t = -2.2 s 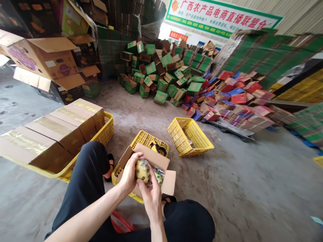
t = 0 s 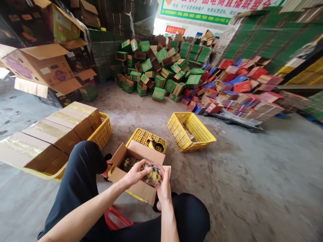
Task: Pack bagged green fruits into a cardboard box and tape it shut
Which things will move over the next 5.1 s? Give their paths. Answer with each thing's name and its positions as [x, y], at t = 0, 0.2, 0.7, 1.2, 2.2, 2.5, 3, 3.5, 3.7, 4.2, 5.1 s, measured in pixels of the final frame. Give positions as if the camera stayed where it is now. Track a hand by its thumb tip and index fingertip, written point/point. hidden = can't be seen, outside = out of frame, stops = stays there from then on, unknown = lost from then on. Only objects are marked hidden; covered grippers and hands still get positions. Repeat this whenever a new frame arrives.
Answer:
bagged green fruit: [153, 175] [151, 170] [151, 172] [147, 170] [158, 167] [154, 167] [147, 173] [148, 177] stops
bagged green fruit: hidden hidden hidden hidden hidden hidden hidden [139, 162] [142, 165] [144, 165] [145, 166]
left hand: [153, 168]/[152, 166] [147, 160]/[144, 163] [149, 167]/[152, 166] [146, 161]/[147, 169] [142, 172]/[147, 167] [138, 174]/[142, 168] [133, 171]/[137, 165] [135, 159]/[139, 156] [139, 160]/[141, 156] [142, 165]/[142, 156] [141, 157]/[142, 155]
right hand: [166, 167]/[155, 163] [164, 168]/[157, 161] [158, 166]/[154, 167] [151, 171]/[152, 163] [159, 167]/[162, 163] [153, 167]/[156, 163] [143, 175]/[144, 169] [145, 166]/[146, 160] [148, 165]/[148, 161] [151, 166]/[150, 164] [153, 170]/[151, 171]

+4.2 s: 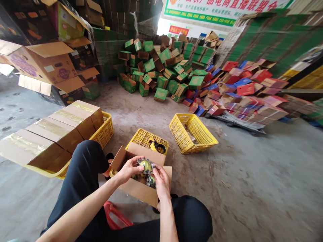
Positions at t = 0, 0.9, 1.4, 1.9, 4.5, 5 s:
bagged green fruit: [146, 166] [148, 167] [147, 165] [148, 167] [131, 175] [121, 175]
yellow and black tape dispenser: [158, 147] [158, 147] [158, 147] [158, 147] [162, 177] [163, 184]
left hand: [144, 167]/[145, 157] [143, 158]/[144, 156] [145, 164]/[146, 157] [146, 168]/[148, 157] [140, 162]/[149, 165] [132, 163]/[140, 171]
right hand: [154, 168]/[152, 165] [155, 172]/[154, 172] [157, 167]/[155, 159] [154, 167]/[153, 161] [166, 171]/[163, 174] [163, 179]/[164, 182]

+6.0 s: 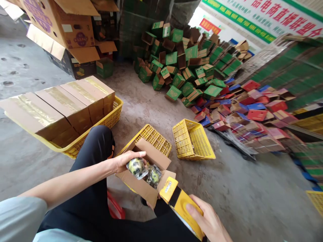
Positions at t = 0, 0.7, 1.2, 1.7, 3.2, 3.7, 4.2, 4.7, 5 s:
bagged green fruit: [137, 167] [149, 168] [149, 151] [149, 159] [158, 178] [156, 181] [156, 183] [152, 182] [153, 183]
yellow and black tape dispenser: [183, 206] [177, 155] [168, 144] [163, 149] stops
left hand: [145, 152]/[145, 163] [172, 162]/[167, 152] [161, 140]/[159, 138] [162, 151]/[165, 144] [155, 182]/[158, 171] [159, 187]/[163, 178] [159, 187]/[163, 177] [160, 168]/[153, 176] [158, 168]/[152, 167]
right hand: [186, 202]/[187, 210] [178, 152]/[182, 158] [170, 147]/[172, 148] [173, 144]/[162, 145] [173, 173]/[169, 172] [162, 176]/[159, 174] [163, 178]/[161, 174] [162, 176]/[158, 171] [162, 174]/[157, 174]

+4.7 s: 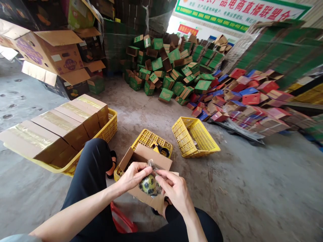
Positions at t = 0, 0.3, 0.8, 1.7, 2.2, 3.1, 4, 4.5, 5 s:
bagged green fruit: [149, 184] [149, 184] [151, 183] [156, 185] [150, 178] [151, 181] [158, 186] [150, 186] [146, 183]
left hand: [153, 167]/[150, 177] [152, 167]/[147, 168] [149, 172]/[151, 173] [153, 186]/[156, 184] [143, 167]/[145, 166] [139, 173]/[147, 170] [149, 184]/[155, 178] [149, 171]/[155, 180] [148, 170]/[143, 186]
right hand: [157, 175]/[155, 172] [157, 173]/[153, 175] [155, 172]/[158, 182] [173, 171]/[169, 178] [168, 179]/[160, 177] [167, 183]/[154, 169] [166, 183]/[162, 176] [162, 184]/[158, 173] [150, 189]/[146, 178]

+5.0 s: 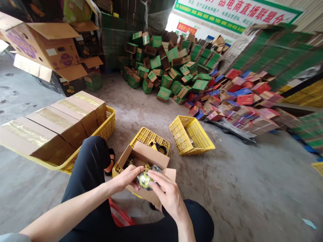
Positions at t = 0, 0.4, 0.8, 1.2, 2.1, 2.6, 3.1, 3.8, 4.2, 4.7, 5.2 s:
bagged green fruit: [146, 179] [154, 169] [154, 173] [153, 176] hidden hidden hidden hidden hidden hidden hidden
bagged green fruit: hidden hidden hidden hidden [152, 173] [158, 169] [155, 171] [157, 172] [155, 167] stops
left hand: [148, 166]/[143, 181] [152, 155]/[154, 163] [143, 169]/[144, 167] [142, 177]/[143, 170] [152, 160]/[153, 166] [155, 170]/[154, 168] [152, 167]/[153, 168] [147, 159]/[148, 164] [150, 164]/[149, 160] [153, 168]/[150, 168] [151, 165]/[150, 166]
right hand: [150, 183]/[146, 173] [167, 160]/[157, 161] [160, 166]/[158, 169] [155, 170]/[152, 171] [158, 170]/[154, 166] [165, 170]/[162, 167] [163, 170]/[160, 166] [166, 174]/[166, 177] [168, 174]/[166, 174] [162, 172]/[160, 168] [163, 172]/[162, 168]

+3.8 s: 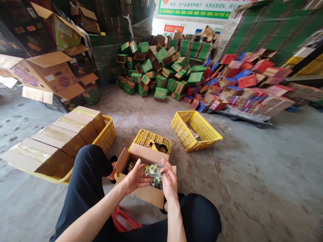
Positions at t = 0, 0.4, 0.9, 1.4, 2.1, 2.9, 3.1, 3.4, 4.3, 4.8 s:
bagged green fruit: hidden hidden hidden hidden hidden hidden hidden hidden [138, 162] [147, 165]
left hand: [141, 159]/[146, 164] [144, 163]/[145, 160] [146, 166]/[144, 167] [144, 163]/[144, 165] [148, 168]/[148, 163] [138, 163]/[137, 156] [132, 161]/[134, 155] unknown
right hand: [161, 171]/[161, 173] [162, 170]/[161, 171] [156, 169]/[155, 165] [157, 168]/[157, 165] [154, 170]/[156, 162] [156, 168]/[156, 165] [158, 168]/[158, 165] [155, 168]/[156, 166] [150, 167]/[148, 165] [152, 169]/[152, 163]

